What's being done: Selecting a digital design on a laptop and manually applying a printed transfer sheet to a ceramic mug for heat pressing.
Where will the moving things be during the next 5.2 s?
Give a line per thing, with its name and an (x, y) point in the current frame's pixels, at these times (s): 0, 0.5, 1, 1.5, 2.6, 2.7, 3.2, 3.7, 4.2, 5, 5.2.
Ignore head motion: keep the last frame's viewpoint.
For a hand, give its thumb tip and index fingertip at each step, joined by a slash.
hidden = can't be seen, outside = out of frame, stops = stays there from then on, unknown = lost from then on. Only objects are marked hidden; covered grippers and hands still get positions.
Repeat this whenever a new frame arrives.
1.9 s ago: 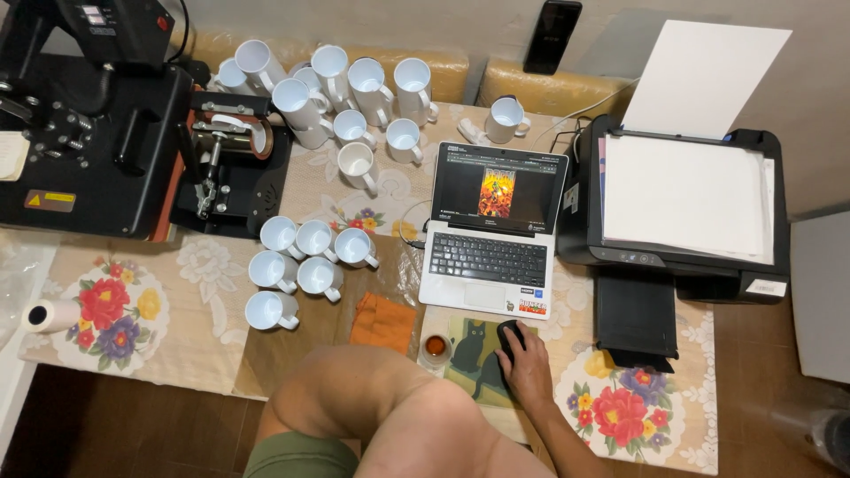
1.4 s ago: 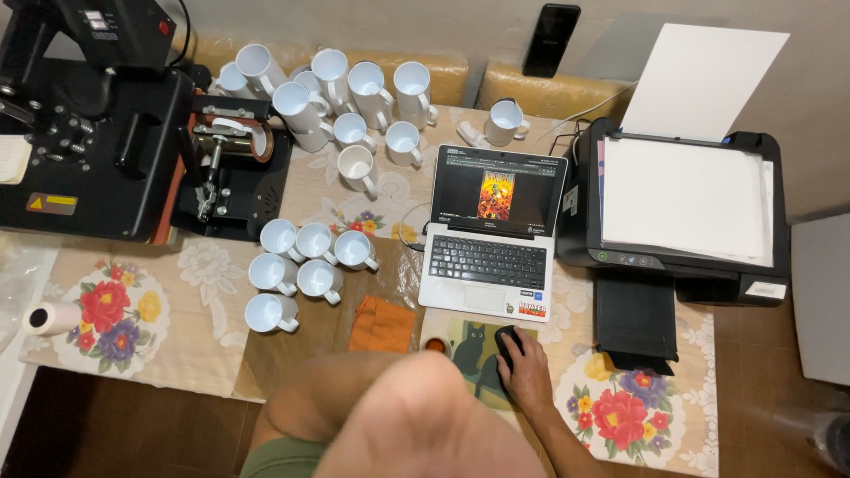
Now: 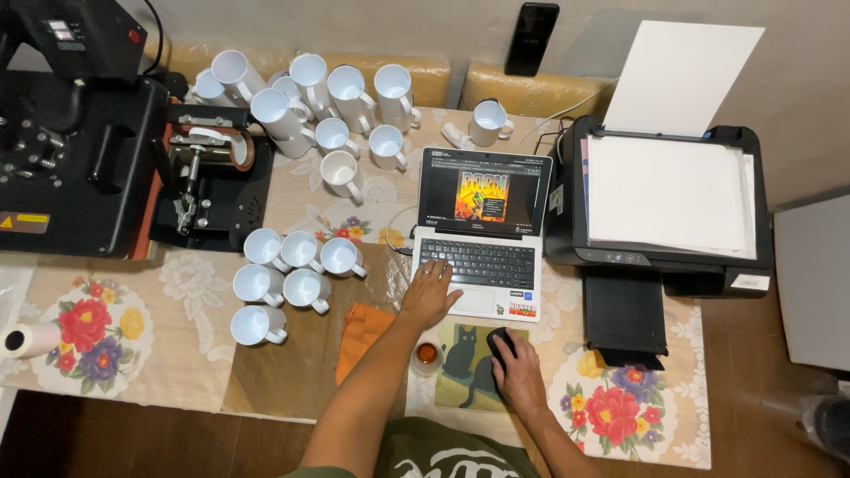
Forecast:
right hand: (494, 357)/(494, 335) (494, 357)/(495, 335) (493, 357)/(494, 334) (495, 357)/(494, 335) (491, 358)/(493, 335) (491, 358)/(493, 335) (473, 303)/(491, 279) (469, 294)/(485, 270) (484, 287)/(514, 261) (487, 359)/(503, 334) (490, 360)/(504, 335)

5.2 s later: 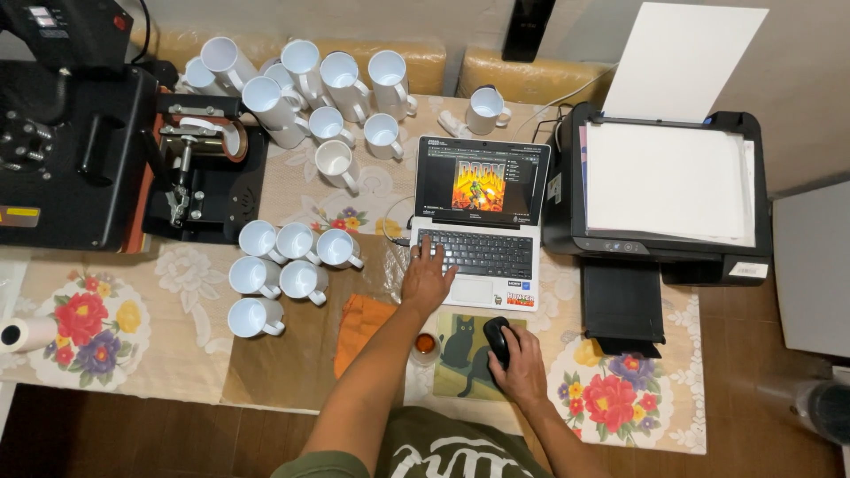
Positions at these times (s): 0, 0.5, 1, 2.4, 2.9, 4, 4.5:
left hand: (455, 265)/(439, 245) (453, 269)/(441, 247) (456, 267)/(439, 244) (458, 263)/(438, 234) (455, 264)/(437, 237) (440, 270)/(432, 254) (409, 369)/(428, 324)

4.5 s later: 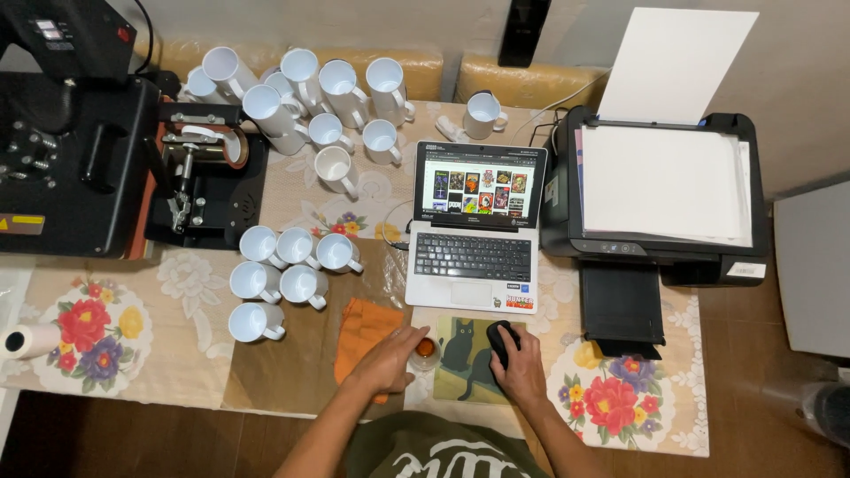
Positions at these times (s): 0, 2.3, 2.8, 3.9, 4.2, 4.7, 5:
small clear drinking glass: (424, 352) hidden (511, 421) (445, 281) (472, 312) (461, 319) (458, 321)
black computer mouse: (502, 340) (502, 341) (507, 333) (502, 343) (504, 364) (502, 356) (501, 352)
right hand: (493, 351)/(500, 326) (492, 354)/(499, 323) (494, 355)/(501, 326) (493, 354)/(500, 326) (495, 363)/(503, 350) unknown

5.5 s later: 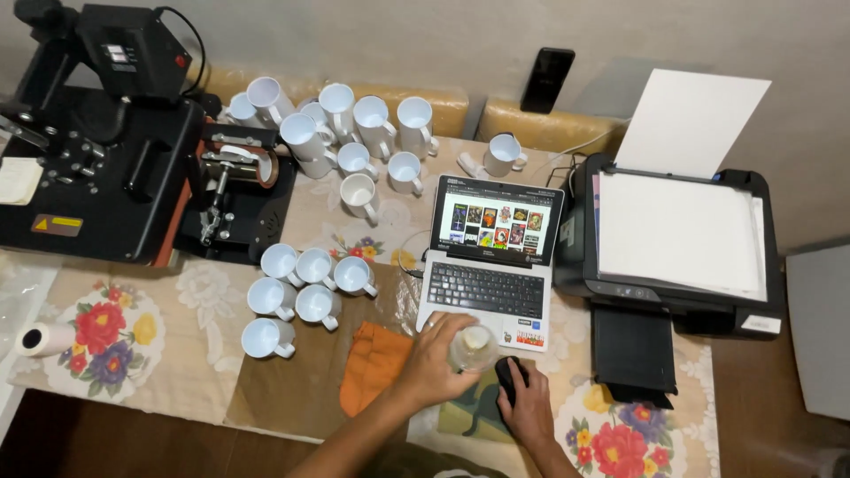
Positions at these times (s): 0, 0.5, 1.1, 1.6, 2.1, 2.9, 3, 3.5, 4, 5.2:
small clear drinking glass: (473, 349) (433, 370) stops
left hand: (482, 368)/(474, 325) (438, 387)/(433, 354) (454, 317)/(447, 290) (468, 307)/(461, 282) (469, 303)/(460, 277) (455, 317)/(460, 279) stops

